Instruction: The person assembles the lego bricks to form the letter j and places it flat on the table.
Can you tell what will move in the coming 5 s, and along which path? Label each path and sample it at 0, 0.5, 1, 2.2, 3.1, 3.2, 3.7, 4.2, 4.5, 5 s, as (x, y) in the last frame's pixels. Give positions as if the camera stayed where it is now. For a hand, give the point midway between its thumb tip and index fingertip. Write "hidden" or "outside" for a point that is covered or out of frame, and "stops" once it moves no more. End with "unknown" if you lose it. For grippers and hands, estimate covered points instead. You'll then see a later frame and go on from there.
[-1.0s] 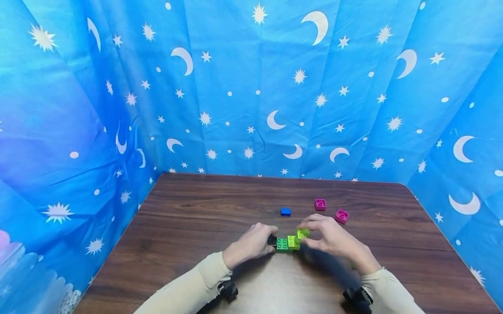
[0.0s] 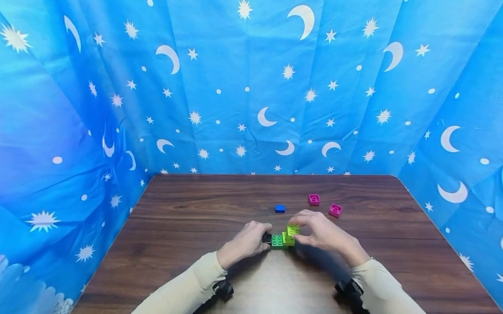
right hand: (294, 231) (291, 233) (290, 233) (289, 233) (288, 234) (289, 234) (288, 234) (293, 228) (297, 227) (309, 230)

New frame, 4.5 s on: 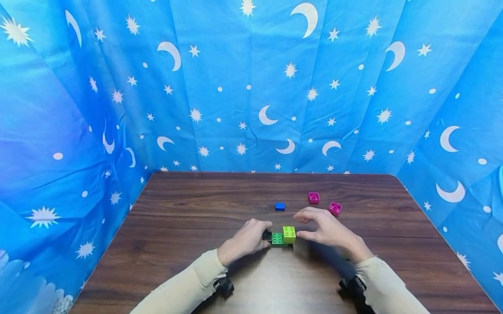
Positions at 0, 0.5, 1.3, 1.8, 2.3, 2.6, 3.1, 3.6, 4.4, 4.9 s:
lime green square brick: hidden (349, 253) (349, 253) (349, 253) (350, 249) (350, 249) (350, 250) (348, 248) (337, 237) (328, 232)
right hand: (298, 226) (310, 229) (328, 236) (338, 241) (344, 246) (346, 248) (347, 250) (346, 247) (335, 238) (326, 233)

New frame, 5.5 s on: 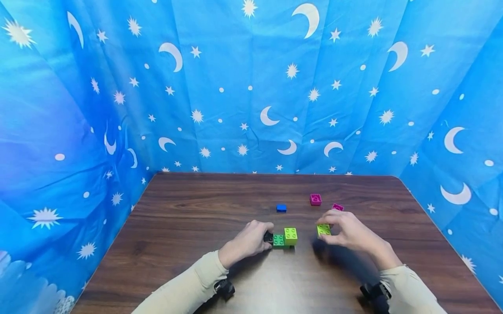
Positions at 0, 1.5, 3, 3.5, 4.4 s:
lime green square brick: (324, 229) (308, 224) (295, 225) (293, 226) (291, 229)
right hand: (321, 232) (305, 226) (293, 225) (291, 227) (288, 229)

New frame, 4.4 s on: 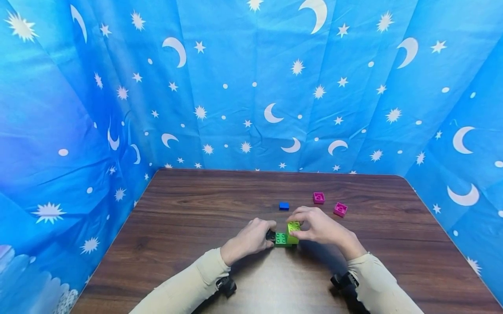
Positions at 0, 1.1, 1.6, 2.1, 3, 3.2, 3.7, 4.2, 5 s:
right hand: (291, 228) (292, 230) (292, 230) (292, 229) (302, 202) (303, 198) (308, 195) (311, 193) (317, 196)

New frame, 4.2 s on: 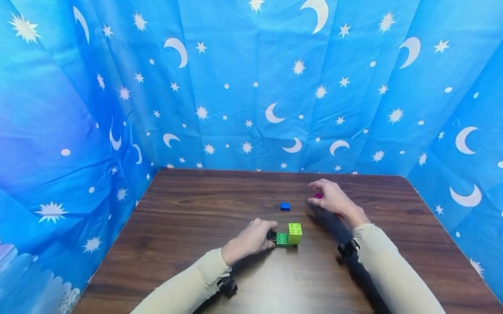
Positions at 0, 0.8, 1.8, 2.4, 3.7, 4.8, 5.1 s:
magenta square brick: (318, 195) (320, 197) (319, 198) (319, 199) (313, 202) stops
right hand: (312, 194) (318, 196) (320, 196) (320, 199) (317, 202) stops

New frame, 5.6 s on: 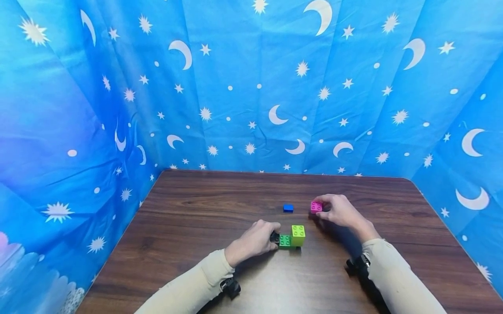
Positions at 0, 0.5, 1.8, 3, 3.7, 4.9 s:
magenta square brick: (316, 207) (314, 209) (307, 214) (300, 222) (300, 226) (300, 228)
right hand: (319, 208) (317, 211) (309, 217) (302, 224) (302, 228) (301, 229)

